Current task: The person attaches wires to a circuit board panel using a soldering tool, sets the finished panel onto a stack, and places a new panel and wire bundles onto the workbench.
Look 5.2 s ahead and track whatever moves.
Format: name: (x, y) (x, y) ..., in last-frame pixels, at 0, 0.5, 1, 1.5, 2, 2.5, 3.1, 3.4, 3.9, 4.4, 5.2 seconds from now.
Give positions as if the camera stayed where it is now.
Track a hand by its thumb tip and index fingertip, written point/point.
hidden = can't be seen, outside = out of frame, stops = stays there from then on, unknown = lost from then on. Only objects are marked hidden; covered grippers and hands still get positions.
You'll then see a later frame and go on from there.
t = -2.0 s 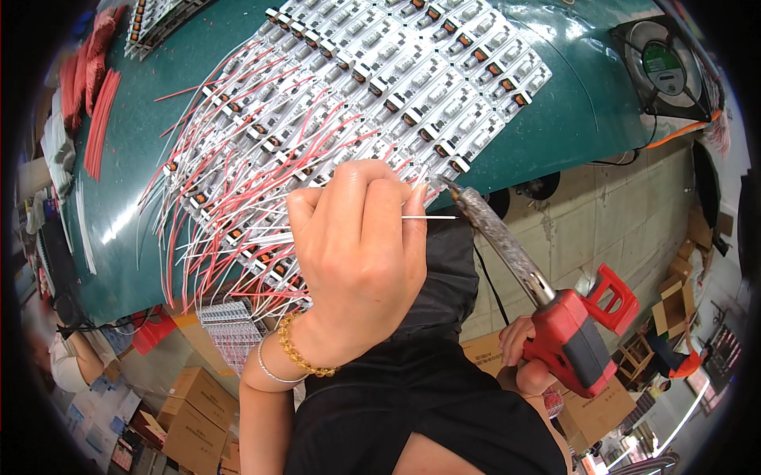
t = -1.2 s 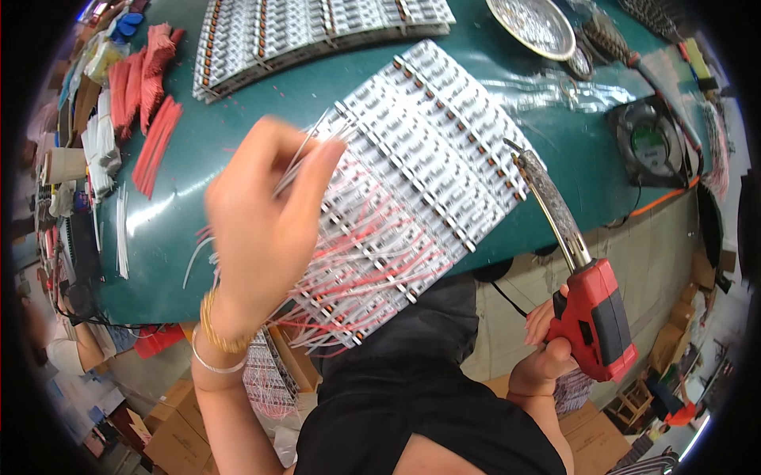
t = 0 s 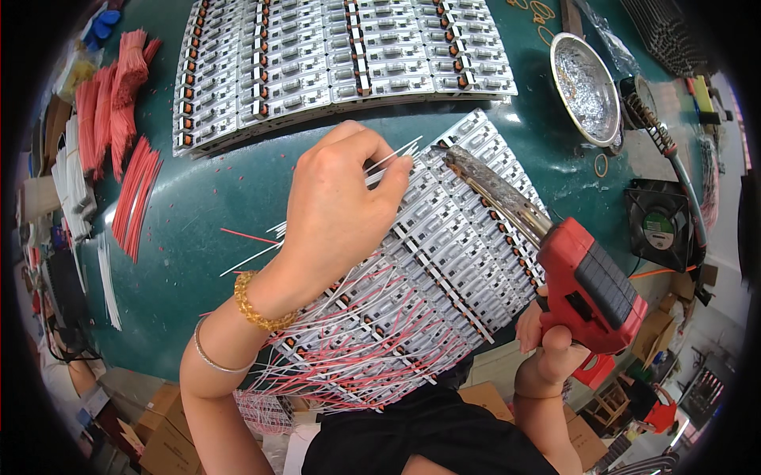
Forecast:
red soldering gun: (575, 261) (574, 259) (583, 266) (586, 279) (564, 274) (576, 283) (575, 290) (572, 285) (570, 290) (572, 288) (571, 301)
bunch of white wires: (380, 166) (379, 166) (376, 164) (394, 169) (392, 171) (392, 172) (401, 191) (389, 186) (395, 187) (396, 187) (412, 199)
left hand: (401, 164)/(381, 173) (400, 164)/(381, 173) (398, 163)/(379, 168) (410, 173)/(392, 171) (411, 173)/(395, 173) (412, 172)/(396, 170) (421, 188)/(409, 195) (416, 188)/(402, 184) (417, 186)/(405, 184) (418, 185)/(403, 184) (423, 202)/(417, 199)
right hand: (540, 330)/(538, 298) (547, 333)/(542, 271) (568, 344)/(549, 270) (575, 356)/(551, 278) (537, 346)/(539, 299) (557, 355)/(546, 291) (565, 363)/(543, 296) (558, 356)/(538, 303) (547, 360)/(543, 300) (542, 359)/(544, 297) (562, 363)/(543, 308)

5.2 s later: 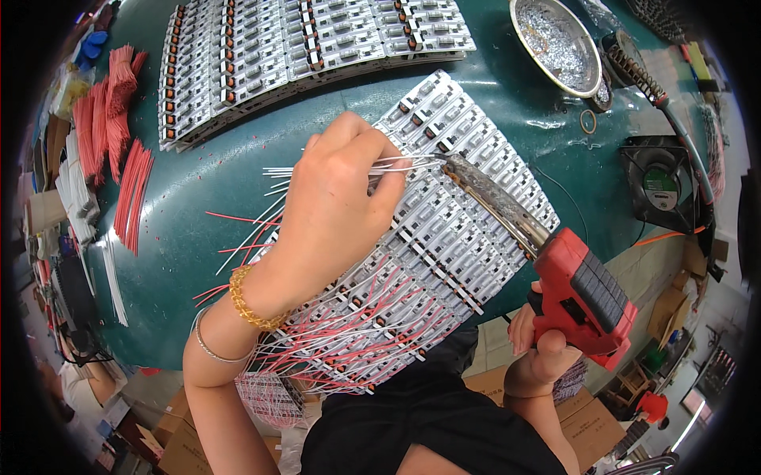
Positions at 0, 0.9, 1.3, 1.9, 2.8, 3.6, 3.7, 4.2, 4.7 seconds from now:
red soldering gun: (567, 267) (575, 275) (566, 278) (568, 279) (588, 297) (570, 291) (577, 292) (585, 304) (581, 306)
bunch of white wires: (380, 166) (378, 167) (386, 176) (386, 175) (401, 190) (430, 187) (424, 186) (421, 183) (417, 213)
left hand: (392, 168)/(385, 166) (390, 169)/(380, 165) (399, 180)/(392, 178) (398, 181)/(394, 177) (417, 187)/(413, 182) (425, 192)/(419, 192) (422, 190)/(418, 190) (420, 193)/(417, 184) (429, 204)/(422, 208)
right hand: (559, 335)/(539, 278) (545, 349)/(542, 283) (548, 351)/(534, 291) (541, 345)/(541, 291) (571, 364)/(551, 292) (552, 358)/(535, 305) (556, 361)/(538, 303) (564, 370)/(542, 298) (559, 371)/(541, 302)

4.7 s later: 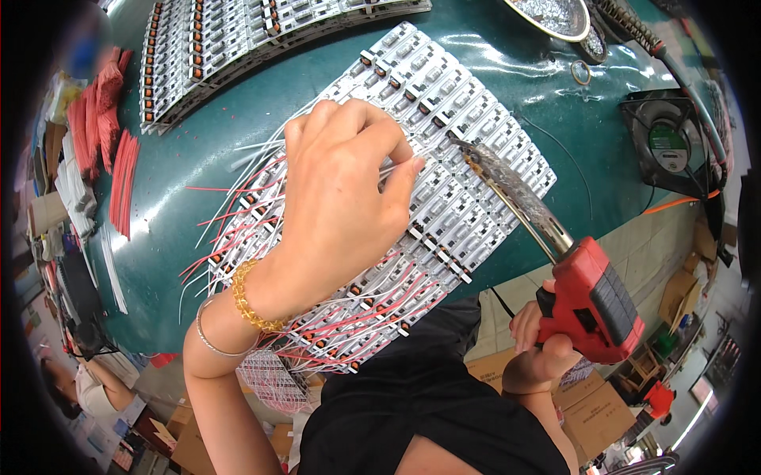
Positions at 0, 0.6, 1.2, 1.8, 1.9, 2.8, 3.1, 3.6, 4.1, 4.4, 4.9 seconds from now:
red soldering gun: (587, 277) (585, 276) (589, 281) (583, 293) (580, 291) (598, 276) (599, 284) (607, 298) (577, 294) (573, 296) (592, 302)
bunch of white wires: (390, 170) (395, 171) (430, 174) (406, 184) (408, 186) hidden hidden hidden hidden hidden hidden
bunch of white wires: hidden hidden hidden hidden hidden (107, 246) (88, 258) (403, 210) (383, 208) stops
left hand: (403, 160)/(394, 163) (405, 163)/(395, 168) (425, 174)/(420, 174) (420, 173)/(409, 179) (421, 172)/(408, 180) (111, 258)/(107, 260) (87, 262)/(86, 259) (394, 210)/(385, 209) (396, 207)/(385, 210) stops
right hand: (561, 352)/(542, 272) (569, 335)/(544, 284) (566, 356)/(544, 273) (556, 326)/(537, 308) (559, 331)/(542, 296) (576, 331)/(565, 265) (573, 342)/(562, 274) (580, 359)/(563, 284) (561, 363)/(523, 332) (542, 364)/(525, 314) (573, 351)/(550, 294)

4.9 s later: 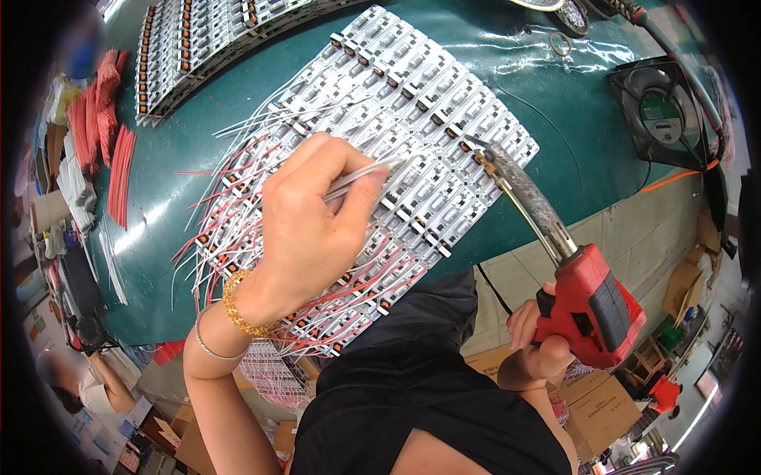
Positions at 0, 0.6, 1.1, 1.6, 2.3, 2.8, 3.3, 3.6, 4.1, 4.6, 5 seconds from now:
red soldering gun: (586, 283) (572, 287) (572, 288) (586, 295) (577, 300) (576, 305) (590, 310) (578, 311) (574, 313) stops
bunch of white wires: (348, 182) (393, 176) (394, 175) (410, 182) (416, 175) (417, 178) (419, 174) (417, 199) (421, 201) (414, 200) (454, 198)
left hand: (368, 177)/(359, 181) (404, 175)/(396, 173) (405, 175)/(399, 171) (410, 186)/(415, 175) (423, 180)/(402, 180) (421, 180)/(403, 179) (424, 183)/(413, 179) (424, 196)/(412, 195) (421, 200)/(413, 200) (425, 202)/(418, 199) (457, 201)/(446, 198)
right hand: (566, 335)/(542, 277) (557, 333)/(511, 316) (549, 356)/(510, 309) (562, 357)/(539, 283) (558, 357)/(538, 299) (552, 363)/(540, 300) (563, 372)/(548, 294) (558, 374)/(539, 294) (536, 366)/(519, 324) (551, 373)/(538, 291) (553, 377)/(535, 307)

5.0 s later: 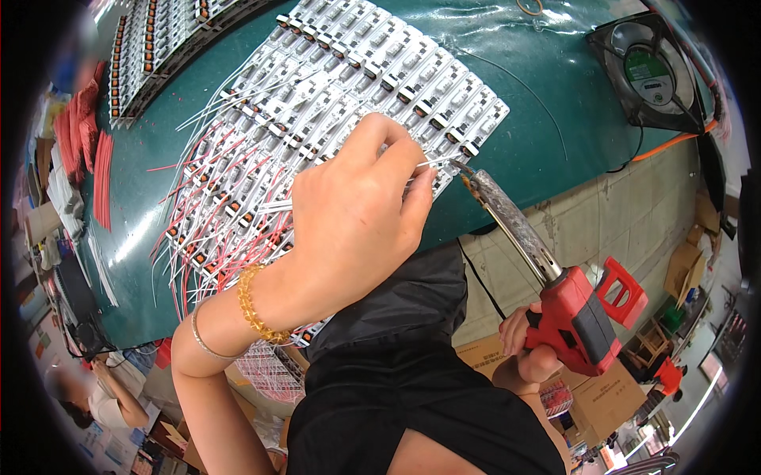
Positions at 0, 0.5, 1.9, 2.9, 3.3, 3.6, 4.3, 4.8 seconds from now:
red soldering gun: (571, 299) (573, 299) (630, 274) (572, 164) (495, 101) (477, 90) (520, 106) (501, 113)
bunch of white wires: (416, 169) (416, 168) (101, 270) stops
bunch of red wires: (103, 178) (103, 178) (103, 164) (180, 91) (245, 60) (246, 61) (214, 49) (237, 82)
left hand: (422, 173)/(408, 170) (420, 174)/(407, 172) (115, 177)/(105, 161) (197, 95)/(194, 104) (259, 65)/(249, 84) (260, 68)/(248, 83) (218, 54)/(213, 54) (258, 84)/(248, 94)
right hand: (546, 367)/(525, 289) (544, 359)/(529, 296) (573, 332)/(606, 250) (568, 256)/(542, 175) (480, 210)/(472, 147) (464, 183)/(461, 155) (494, 221)/(486, 143) (491, 218)/(477, 161)

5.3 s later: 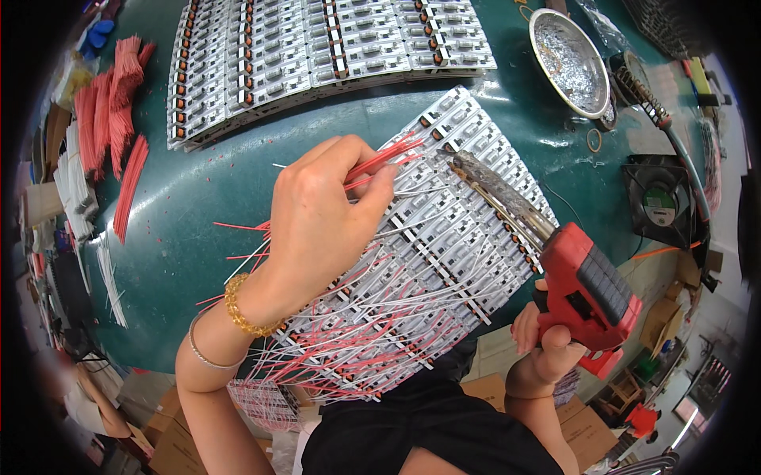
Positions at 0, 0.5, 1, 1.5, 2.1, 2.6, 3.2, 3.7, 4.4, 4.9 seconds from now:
red soldering gun: (575, 264) (576, 272) (563, 268) (574, 283) (573, 286) (575, 284) (587, 298) (566, 293) (584, 307) (569, 303)
bunch of red wires: (371, 165) (374, 173) (387, 177) (396, 156) (404, 186) (405, 188) (416, 205) (410, 199) (411, 199) (420, 218)
left hand: (387, 170)/(368, 174) (396, 176)/(379, 176) (396, 183)/(384, 179) (394, 171)/(377, 171) (415, 187)/(397, 185) (411, 191)/(400, 189) (422, 199)/(412, 197) (419, 202)/(409, 199) (428, 199)/(416, 199) (431, 211)/(423, 210)
right hand: (559, 337)/(540, 274) (568, 344)/(542, 277) (532, 334)/(534, 290) (557, 356)/(540, 286) (563, 355)/(540, 290) (552, 349)/(544, 297) (573, 364)/(548, 296) (542, 358)/(535, 308) (571, 373)/(545, 306) (557, 365)/(535, 315)

